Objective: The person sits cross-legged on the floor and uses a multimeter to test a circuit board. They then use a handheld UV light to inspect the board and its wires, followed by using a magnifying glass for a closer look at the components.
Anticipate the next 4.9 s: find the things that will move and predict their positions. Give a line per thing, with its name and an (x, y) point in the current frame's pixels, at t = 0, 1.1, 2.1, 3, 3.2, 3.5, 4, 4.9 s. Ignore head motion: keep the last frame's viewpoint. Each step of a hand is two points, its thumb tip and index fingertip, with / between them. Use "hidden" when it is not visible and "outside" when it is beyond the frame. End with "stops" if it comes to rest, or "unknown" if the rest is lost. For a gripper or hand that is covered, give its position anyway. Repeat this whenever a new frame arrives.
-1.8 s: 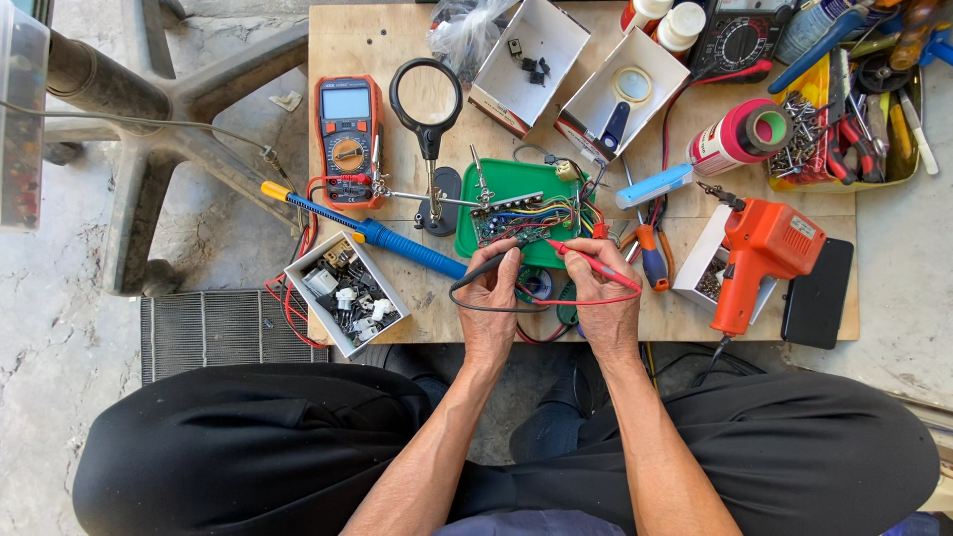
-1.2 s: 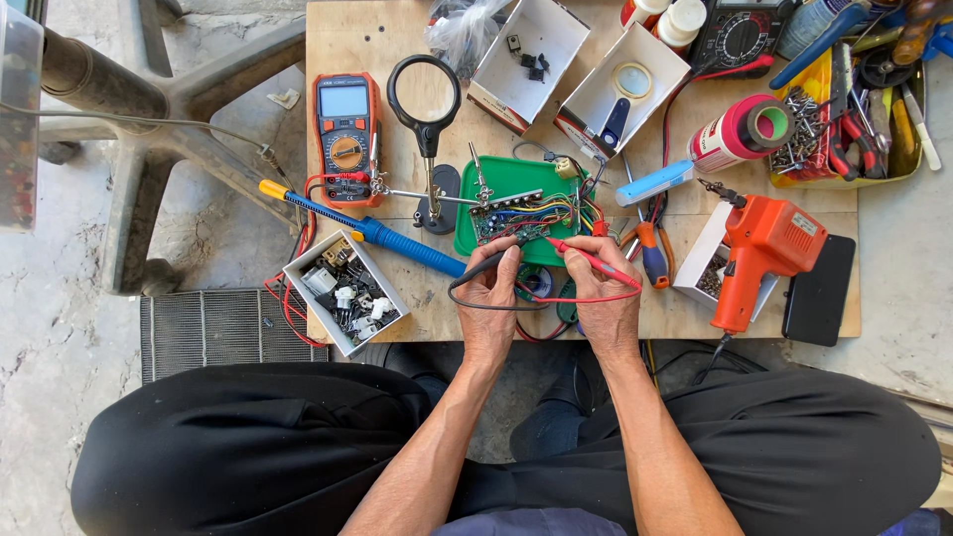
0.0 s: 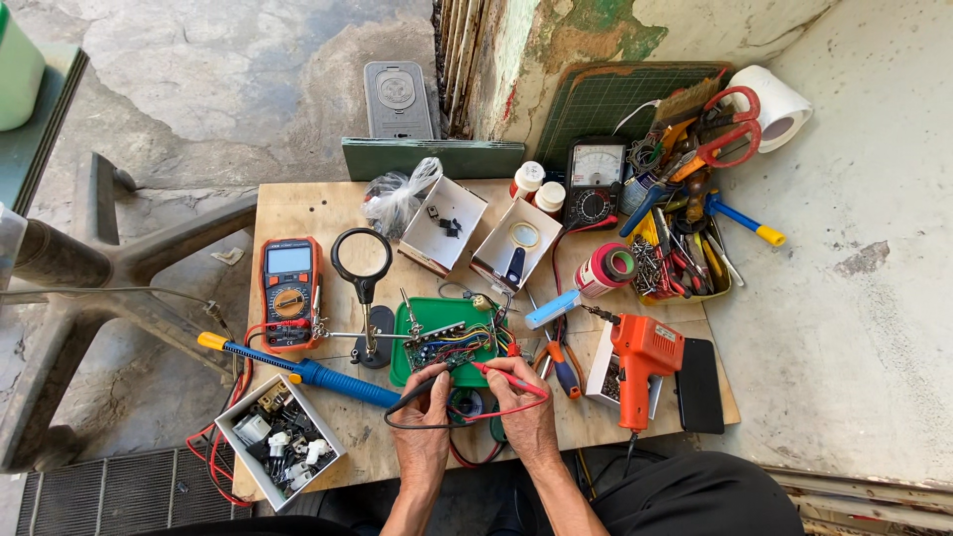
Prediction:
circuit board with colored wires: (440, 351) (440, 351) (450, 347) (426, 364) (426, 370) (430, 385) (431, 383) (462, 384)
blue and white handheld UV light: (554, 308) (554, 308) (555, 304) (701, 373) (660, 399) (502, 450) (518, 437) (603, 403)
left hand: (443, 377)/(448, 369) (414, 436)/(427, 391) (439, 353)/(410, 342) (396, 370)/(390, 358) (393, 377)/(396, 370) (395, 388)/(401, 371) (395, 388)/(397, 374) (412, 393)/(426, 365)
right hand: (492, 373)/(483, 369) (496, 457)/(477, 394) (565, 315)/(560, 328) (689, 382)/(675, 351) (651, 398)/(603, 363) (490, 441)/(497, 476) (504, 446)/(515, 425) (588, 389)/(619, 356)

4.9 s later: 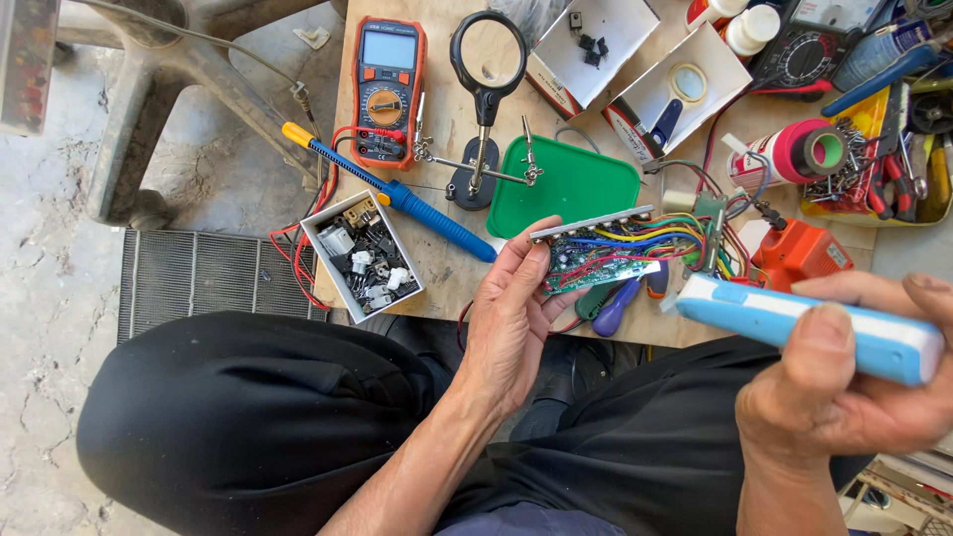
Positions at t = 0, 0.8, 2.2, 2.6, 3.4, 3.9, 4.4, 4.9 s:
circuit board with colored wires: (596, 253) (564, 250) (565, 253) stops
blue and white handheld UV light: (807, 328) (716, 348) (710, 348) (711, 348) (706, 351) (705, 351) (697, 351) (693, 353)
left hand: (541, 250)/(556, 220) (513, 249)/(524, 222) (514, 252)/(525, 223) stops
right hand: (837, 312)/(915, 279) (737, 326)/(786, 336) (718, 323)/(769, 335) (717, 324)/(769, 333) (713, 322)/(762, 336) (711, 321)/(757, 333) (703, 328)/(753, 333) (698, 333)/(751, 334)

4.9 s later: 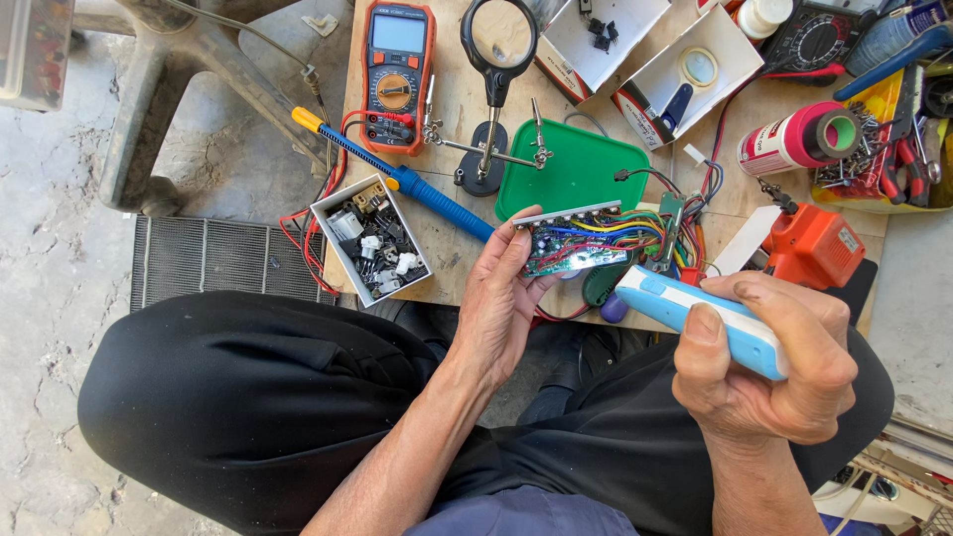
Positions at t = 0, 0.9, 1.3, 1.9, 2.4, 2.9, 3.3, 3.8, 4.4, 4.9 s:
blue and white handheld UV light: (703, 322) (705, 321) (705, 320) (708, 321) (695, 326) (685, 328) (672, 327) (686, 319) (691, 315) (694, 314)
right hand: (707, 306)/(761, 307) (713, 301)/(761, 305) (711, 299)/(760, 307) (714, 303)/(770, 308) (694, 314)/(755, 315) (679, 319)/(744, 319) (668, 320)/(732, 319) (681, 306)/(741, 309) (688, 300)/(745, 304) (696, 295)/(747, 303)

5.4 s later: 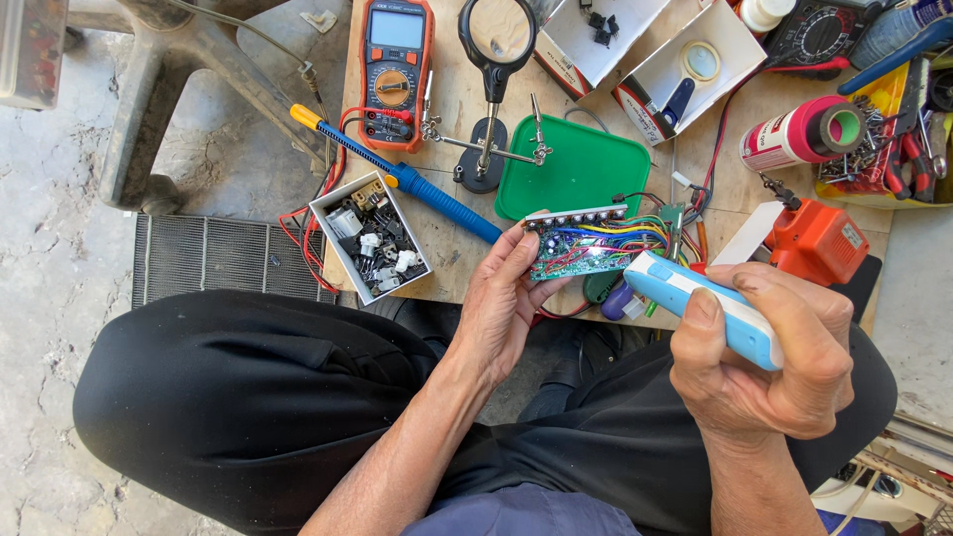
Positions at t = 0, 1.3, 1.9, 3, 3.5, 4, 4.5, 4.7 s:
blue and white handheld UV light: (704, 310) (700, 316) (690, 328) (749, 352) (742, 338) (752, 320) (759, 323) (739, 327)
right hand: (708, 288)/(760, 299) (700, 300)/(754, 307) (689, 315)/(739, 327) (750, 335)/(822, 318) (742, 316)/(815, 300) (758, 292)/(817, 278) (769, 291)/(826, 279) (747, 299)/(801, 288)

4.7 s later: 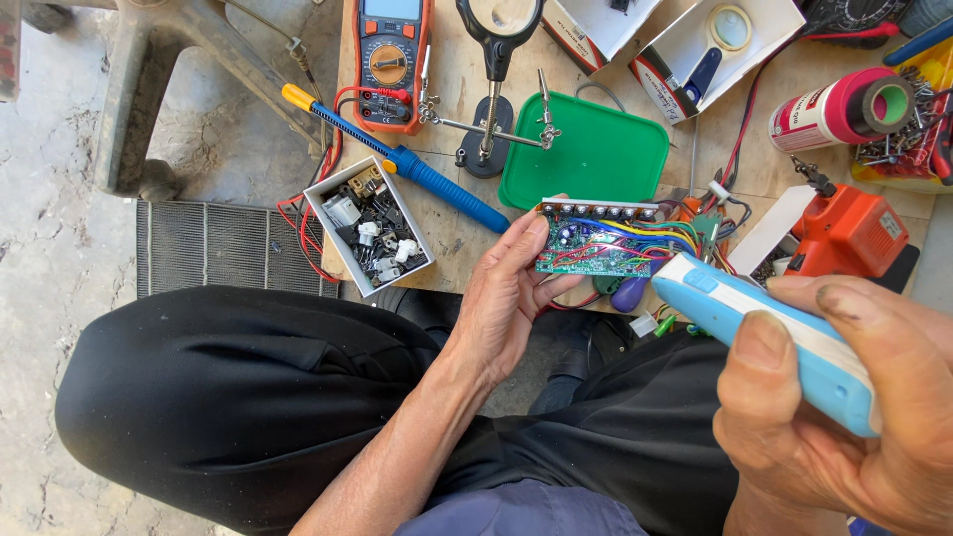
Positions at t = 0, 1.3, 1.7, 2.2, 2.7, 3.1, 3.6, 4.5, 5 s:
circuit board with colored wires: (597, 238) (594, 241) (596, 239) (595, 243) (586, 249) (565, 235) (603, 275) (578, 282) (575, 277)
blue and white handheld UV light: (767, 342) (709, 352) (711, 349) (711, 362) (706, 360) (723, 359) (724, 310) (721, 301) (692, 312)
left hand: (546, 227)/(563, 198) (543, 227)/(563, 202) (544, 230)/(559, 211) (545, 232)/(562, 206) (538, 220)/(560, 202) (539, 187)/(557, 178) (576, 210)/(596, 224) (584, 295)/(601, 271) (568, 291)/(583, 262)
right hand: (779, 310)/(845, 301) (702, 332)/(774, 340) (699, 332)/(780, 340) (702, 345)/(779, 353) (696, 342)/(769, 347) (717, 350)/(813, 349) (722, 295)/(803, 276) (737, 278)/(800, 253) (697, 293)/(758, 267)

